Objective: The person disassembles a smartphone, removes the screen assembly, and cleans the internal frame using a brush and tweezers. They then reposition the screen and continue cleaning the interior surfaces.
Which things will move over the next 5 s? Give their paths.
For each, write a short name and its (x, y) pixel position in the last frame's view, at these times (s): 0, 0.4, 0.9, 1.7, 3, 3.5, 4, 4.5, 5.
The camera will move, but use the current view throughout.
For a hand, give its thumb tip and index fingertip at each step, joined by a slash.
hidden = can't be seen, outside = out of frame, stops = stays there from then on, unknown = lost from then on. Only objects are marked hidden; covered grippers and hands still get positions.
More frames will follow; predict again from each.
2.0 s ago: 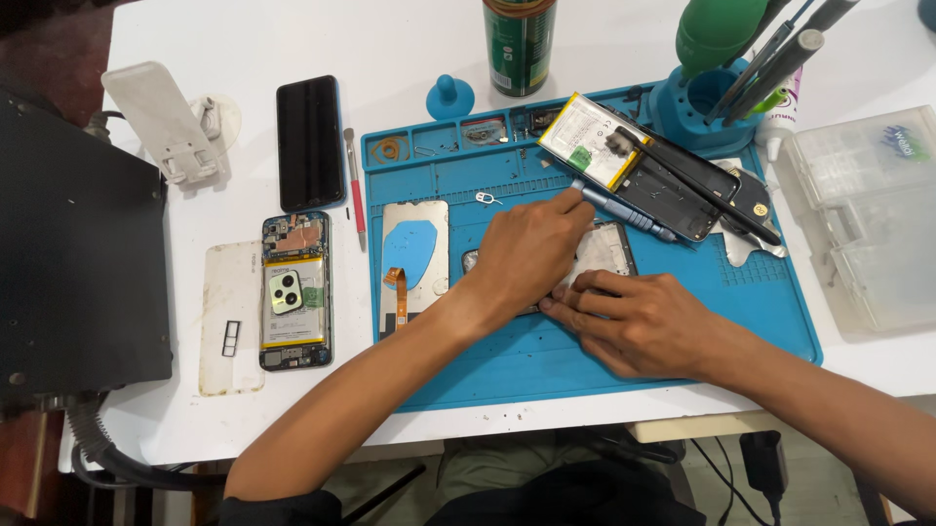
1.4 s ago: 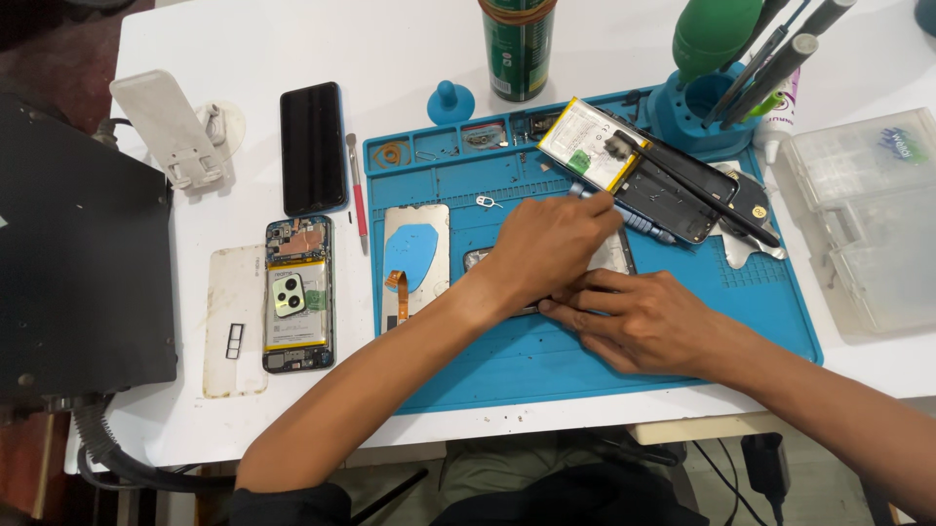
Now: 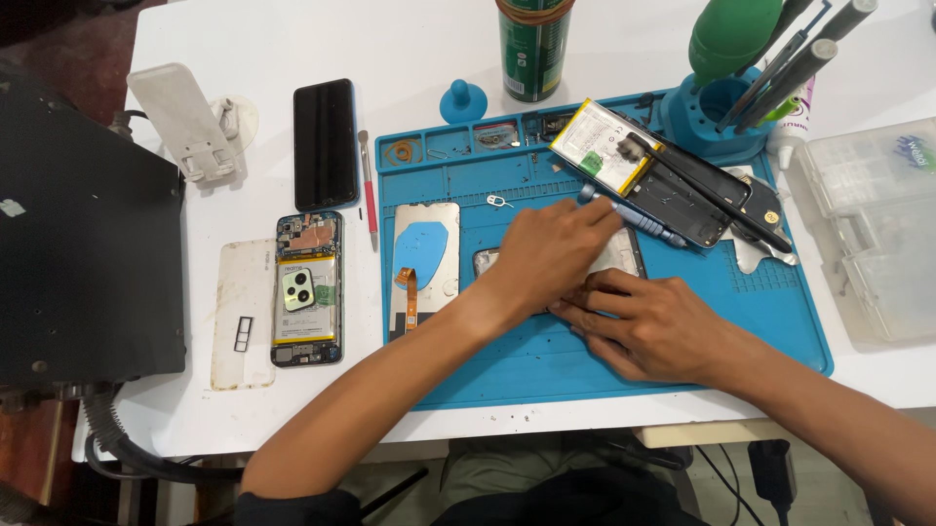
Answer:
grey and black phone frame: (611, 256) (561, 272) (573, 268) (559, 278) (545, 273) (546, 275) (535, 280) (552, 276) (557, 271)
black cleaning brush: (703, 193) (703, 193) (703, 193) (693, 171) (623, 235) (577, 243) (536, 251) (609, 237) (699, 229)
curved metal tweezers: hidden (506, 247) (491, 232) (468, 208) (468, 212) (466, 213) (470, 213) (477, 212) (480, 210)
left hand: (594, 242)/(602, 229) (491, 257)/(491, 254) (549, 244)/(557, 237) (496, 283)/(455, 241) (495, 299)/(456, 244) (497, 297)/(458, 241) (499, 295)/(465, 236) (504, 295)/(471, 239) (508, 294)/(474, 238)
right hand: (588, 333)/(557, 306) (584, 329)/(555, 303) (585, 326)/(556, 302) (690, 193)/(701, 174) (661, 259)/(623, 233) (618, 270)/(574, 238) (581, 270)/(538, 239) (643, 259)/(602, 231) (731, 252)/(700, 225)

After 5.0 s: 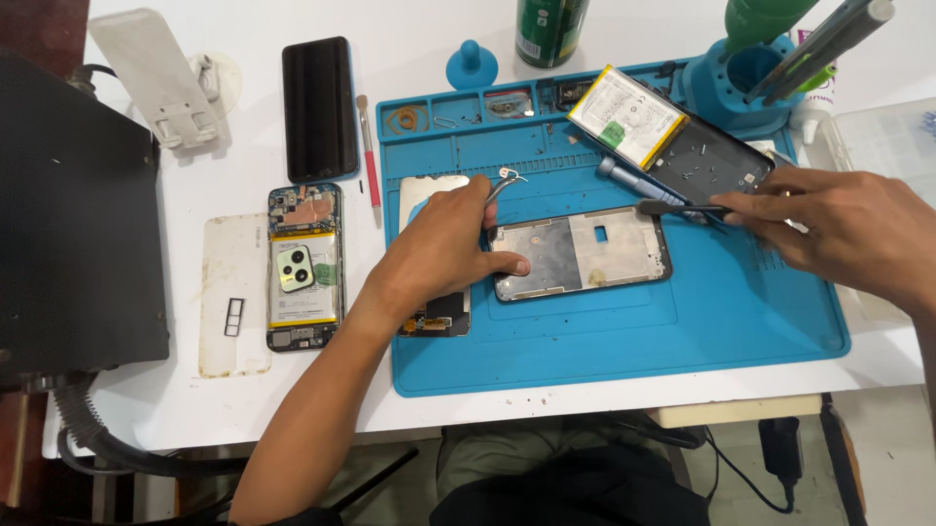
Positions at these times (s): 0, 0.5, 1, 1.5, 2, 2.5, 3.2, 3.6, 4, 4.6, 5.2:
grey and black phone frame: (579, 254) (577, 257) (581, 257) (584, 256) (584, 257) (587, 255) (588, 258) (584, 256) (587, 246) (581, 255) (514, 159)
black cleaning brush: (722, 210) (723, 216) (725, 231) (766, 224) (724, 257) (717, 233) (659, 251) (606, 258) (568, 269) (718, 119) (745, 115)
curved metal tweezers: (497, 188) (524, 189) (545, 186) (546, 187) (551, 193) (551, 195) (550, 188) (550, 180) (552, 181) (508, 140) (443, 79)
left hand: (528, 279)/(489, 219) (524, 279)/(505, 213) (527, 280)/(521, 215) (526, 282)/(520, 219) (528, 279)/(525, 216) (529, 282)/(525, 218) (538, 282)/(516, 213) (540, 283)/(519, 198) (538, 283)/(523, 193) (547, 283)/(539, 218) (481, 148)/(429, 129)
right hand: (754, 235)/(722, 206) (764, 241)/(726, 211) (760, 264)/(741, 226) (785, 256)/(783, 220) (768, 303)/(741, 245) (732, 269)/(725, 228) (684, 282)/(665, 246) (624, 286)/(604, 240) (592, 296)/(570, 249) (733, 132)/(736, 107) (746, 131)/(754, 108)

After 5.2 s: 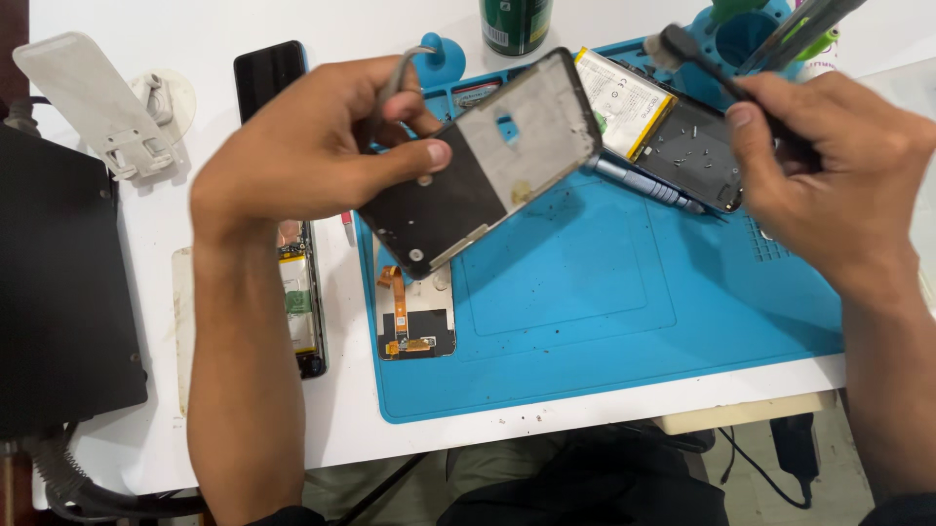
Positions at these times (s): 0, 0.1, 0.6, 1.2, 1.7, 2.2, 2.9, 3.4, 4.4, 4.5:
grey and black phone frame: (480, 164) (458, 162) (414, 130) (418, 137) (422, 139) (425, 138) (430, 144) stops
black cleaning brush: (736, 91) (722, 104) (741, 84) (596, 269) (576, 199) (550, 252) (636, 179) (569, 287) (532, 191) (538, 203)
curved metal tweezers: (392, 83) (365, 86) (277, 63) (278, 80) (293, 83) (300, 71) (314, 70) stops
left hand: (443, 155)/(383, 140) (420, 153)/(364, 135) (363, 106)/(290, 100) (362, 114)/(287, 111) (374, 119)/(301, 111) (377, 119)/(303, 103) (383, 123)/(318, 107) (389, 134)/(322, 115) (388, 138)/(327, 124) (390, 137)/(326, 123)
right hand: (739, 109)/(745, 82) (728, 112)/(732, 95) (748, 107)/(747, 84) (628, 287)/(583, 270) (608, 249)/(557, 222) (583, 292)/(536, 267) (656, 249)/(618, 222) (602, 294)/(565, 281) (558, 231)/(515, 208) (572, 242)/(527, 216)

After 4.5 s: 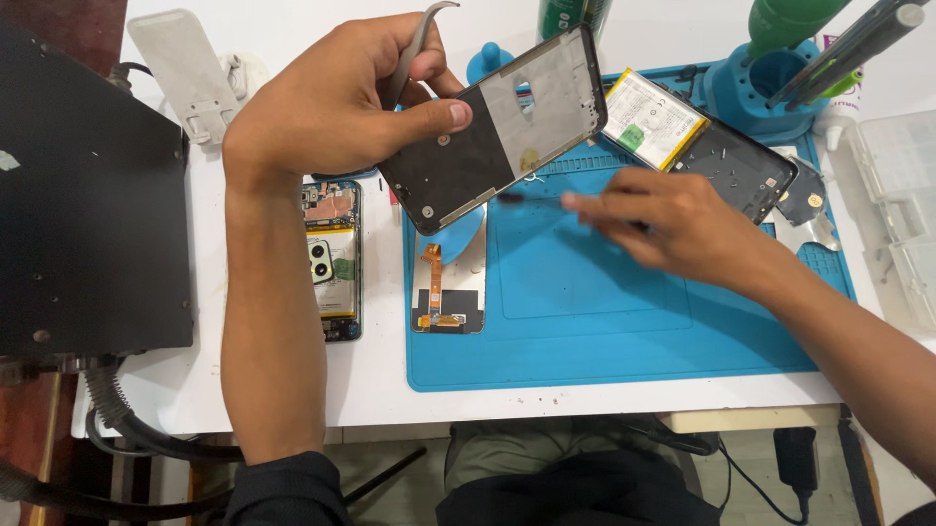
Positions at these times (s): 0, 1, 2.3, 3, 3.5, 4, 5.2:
black cleaning brush: (570, 203) (659, 182) (643, 171) (614, 268) (627, 292) stops
phone back housing with battery: (695, 143) (695, 143) (695, 143) (695, 143) (699, 147) (689, 140) (688, 116)
right hand: (603, 238)/(565, 209) (679, 209)/(653, 185) (649, 205)/(626, 177) (619, 292)/(616, 264) (637, 177)/(665, 68) (635, 151)/(680, 70) (614, 119)/(698, 74)

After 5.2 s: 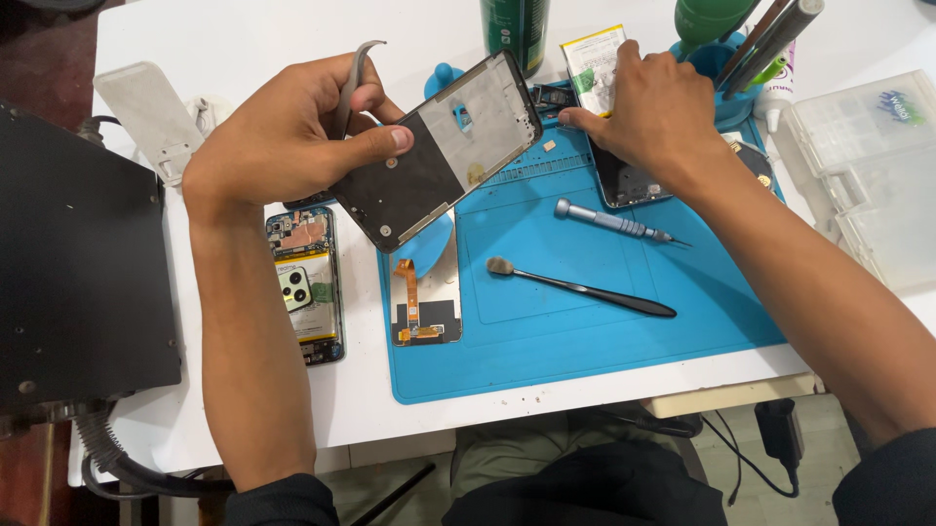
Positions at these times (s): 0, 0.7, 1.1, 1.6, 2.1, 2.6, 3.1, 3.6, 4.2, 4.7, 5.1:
grey and black phone frame: (437, 152) (437, 152) (478, 156) (540, 120) (568, 132) (580, 120) (575, 123) (579, 106) (573, 120) (572, 126) (561, 128)
curved metal tweezers: (351, 88) (347, 86) (390, 91) (441, 108) (455, 136) (467, 114) (470, 107) (484, 122) (474, 148) (482, 163) (477, 163)
phone back housing with battery: (616, 117) (609, 53) stops
blue precision screwdriver: (616, 222) (564, 202) (584, 222) (632, 233) stops
left hand: (403, 139)/(357, 123) (402, 137)/(358, 123) (437, 144)/(398, 129) (501, 147)/(472, 136) (466, 144)/(480, 173) (464, 111)/(491, 118) (461, 111)/(483, 127) (485, 131)/(494, 137) (513, 159)/(517, 136) (516, 169)/(513, 153) (517, 149)/(509, 171)
right hand: (565, 124)/(637, 75) (559, 212)/(580, 200) (571, 236)/(591, 226) (578, 138)/(559, 150) (605, 110)/(585, 107) (625, 97)/(607, 99) (622, 105)/(610, 105) (603, 124)/(604, 120) (589, 148)/(591, 127) (588, 153)/(588, 131) (596, 144)/(573, 131)

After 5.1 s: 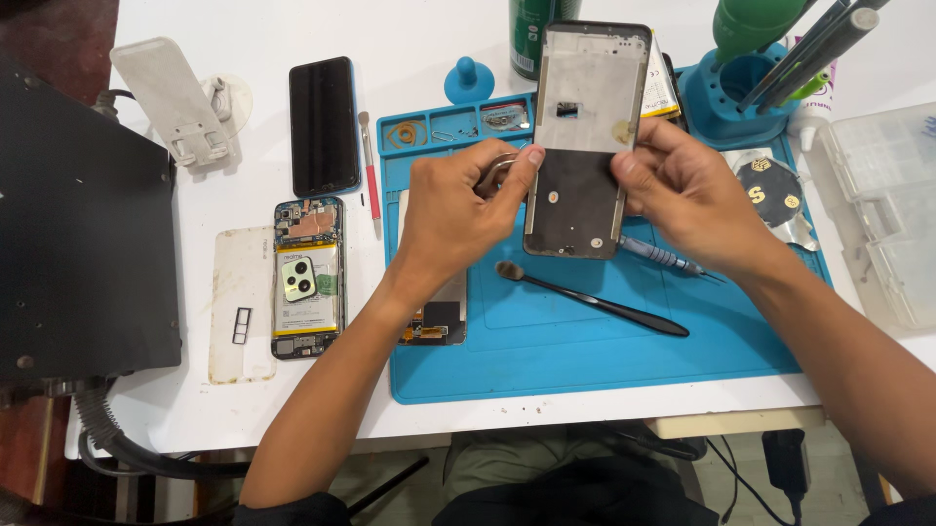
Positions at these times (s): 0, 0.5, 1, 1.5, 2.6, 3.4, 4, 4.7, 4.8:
grey and black phone frame: (585, 140) (589, 132) (566, 136) (542, 159) (521, 199) (521, 208) (525, 209) stops
black cleaning brush: (592, 301) (592, 301) (592, 301) (592, 301) (531, 247) (519, 235) (562, 196) (551, 214) (553, 207)
curved metal tweezers: (494, 171) (489, 168) (476, 140) (454, 140) (458, 164) (455, 157) (460, 163) (453, 199) hidden
left hand: (537, 160)/(527, 181) (544, 163)/(538, 167) (506, 136)/(527, 156) (487, 142)/(501, 164) (502, 174)/(478, 209) (513, 184)/(493, 198) (493, 174)/(502, 191) (453, 241)/(454, 228) (477, 306)/(496, 284)
right hand: (620, 160)/(596, 143) (652, 140)/(599, 131) (596, 223)/(573, 168) (604, 285)/(615, 277) (559, 274)/(523, 237) (559, 251)/(507, 234) (598, 222)/(555, 191) (567, 239)/(540, 212) (566, 228)/(539, 202)

